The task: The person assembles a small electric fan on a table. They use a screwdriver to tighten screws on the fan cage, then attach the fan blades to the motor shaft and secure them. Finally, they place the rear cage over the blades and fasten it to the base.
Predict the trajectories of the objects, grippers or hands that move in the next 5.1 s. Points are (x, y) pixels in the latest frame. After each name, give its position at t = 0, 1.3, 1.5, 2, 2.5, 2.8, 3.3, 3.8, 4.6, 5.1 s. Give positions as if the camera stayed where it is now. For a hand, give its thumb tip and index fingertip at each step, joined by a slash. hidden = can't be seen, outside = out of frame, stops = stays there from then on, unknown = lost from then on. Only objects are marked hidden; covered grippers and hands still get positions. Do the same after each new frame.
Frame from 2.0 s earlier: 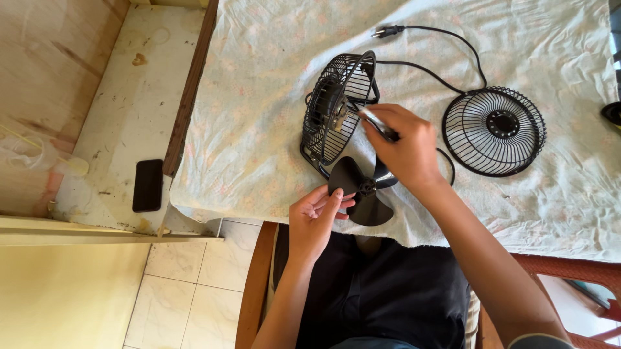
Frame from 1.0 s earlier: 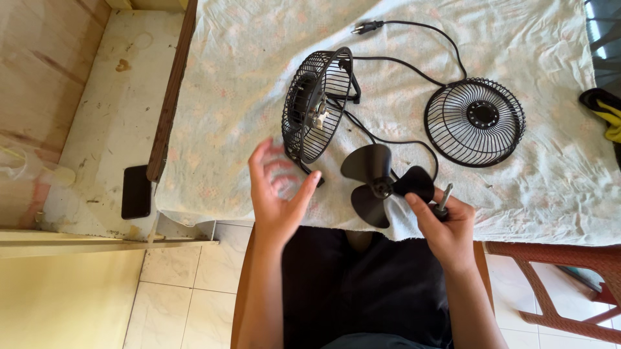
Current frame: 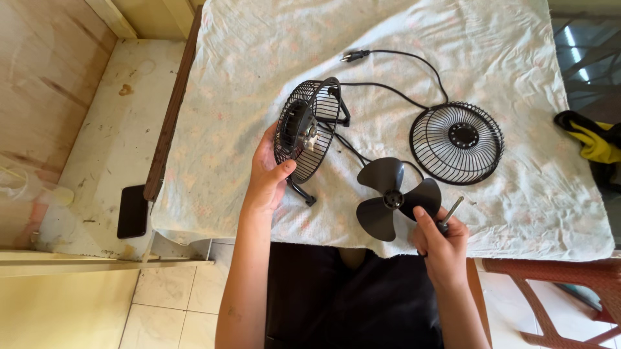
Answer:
black plastic fan blade: (393, 200) (394, 194) (393, 179) (365, 141) (348, 134) (352, 131) (352, 132) (348, 131) (348, 131) (343, 127)
black-handled screwdriver: (446, 220) (446, 216) (448, 204) (407, 172) (381, 169) (384, 164) (379, 161) (373, 161) (369, 163) (362, 163)
black fan body with cage, motor and stand: (308, 130) (314, 141) (323, 140) (324, 143) stops
left hand: (293, 164)/(286, 120) (325, 184)/(289, 136) (338, 182)/(300, 138) (348, 186)/(301, 145) (351, 191)/(302, 147) (350, 191)/(303, 147) (340, 197)/(305, 151) stops
right hand: (420, 210)/(415, 220) (421, 206)/(417, 213) (421, 193)/(416, 196) (384, 155)/(387, 154) (363, 152)/(369, 144) (367, 149)/(373, 140) (363, 147)/(368, 135) (358, 149)/(362, 133) (357, 153)/(358, 135) (352, 155)/(352, 135)

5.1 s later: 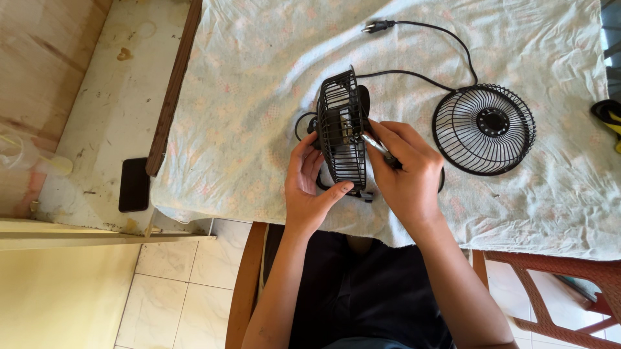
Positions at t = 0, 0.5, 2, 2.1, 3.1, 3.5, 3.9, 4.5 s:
black-handled screwdriver: (382, 151) (429, 177) (386, 190) (387, 189) (379, 190) (379, 189) (380, 187) (378, 198)
left hand: (353, 185)/(316, 135) (353, 186)/(316, 134) (406, 72)/(403, 65) (389, 67)/(393, 62) (375, 70)/(391, 59) stops
right hand: (371, 143)/(373, 120) (388, 170)/(399, 145) (384, 204)/(389, 174) (383, 199)/(391, 168) (374, 194)/(385, 163) (374, 192)/(385, 162) (375, 188)/(380, 166) (372, 189)/(374, 162)

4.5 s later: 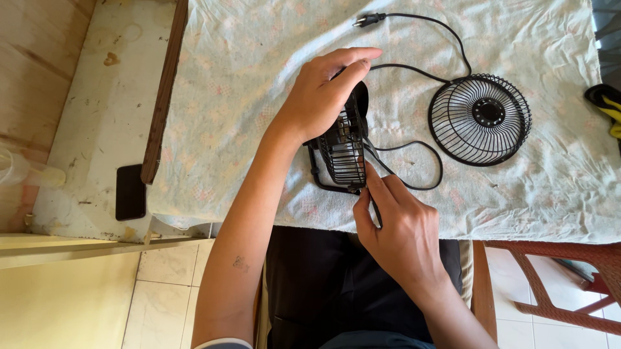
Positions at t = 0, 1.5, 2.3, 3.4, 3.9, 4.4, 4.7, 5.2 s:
black plastic fan blade: (360, 111) (360, 111) (360, 111) (361, 117) (394, 109) (409, 117) (419, 117) (415, 117)
black-handled screwdriver: (373, 199) (372, 193) (378, 186) (395, 116) (430, 123) (450, 118) (461, 122) (456, 120)
left hand: (364, 65)/(379, 53) (363, 64)/(377, 52) (361, 65)/(375, 53) (358, 65)/(376, 52) (358, 64)/(375, 55) (355, 93)/(362, 102) (352, 121)/(346, 105) (346, 125)/(342, 101)
right hand: (365, 190)/(367, 162) (366, 190)/(373, 172) (372, 186)/(380, 167) (370, 122)/(374, 113) (405, 116)/(409, 123) (426, 117)/(426, 123) (435, 121)/(437, 126) (430, 121)/(431, 125)

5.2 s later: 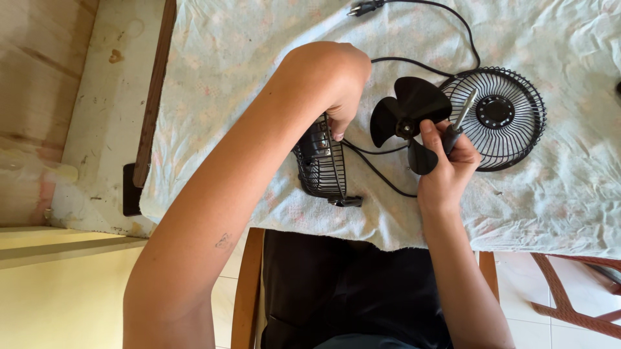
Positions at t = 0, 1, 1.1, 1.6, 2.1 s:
black plastic fan blade: (409, 123) (391, 127) (379, 125) (351, 102) (349, 108)
black-handled screwdriver: (456, 126) (425, 135) (410, 140) (392, 141) (385, 148)
left hand: (332, 133)/(329, 106) (380, 64)/(374, 70) (418, 75)/(415, 72) (369, 122)/(377, 118) (356, 120)/(367, 125)
right hand: (428, 127)/(428, 131) (403, 134)/(409, 131) (392, 136)/(399, 131) (376, 133)/(382, 125) (369, 141)/(382, 129)

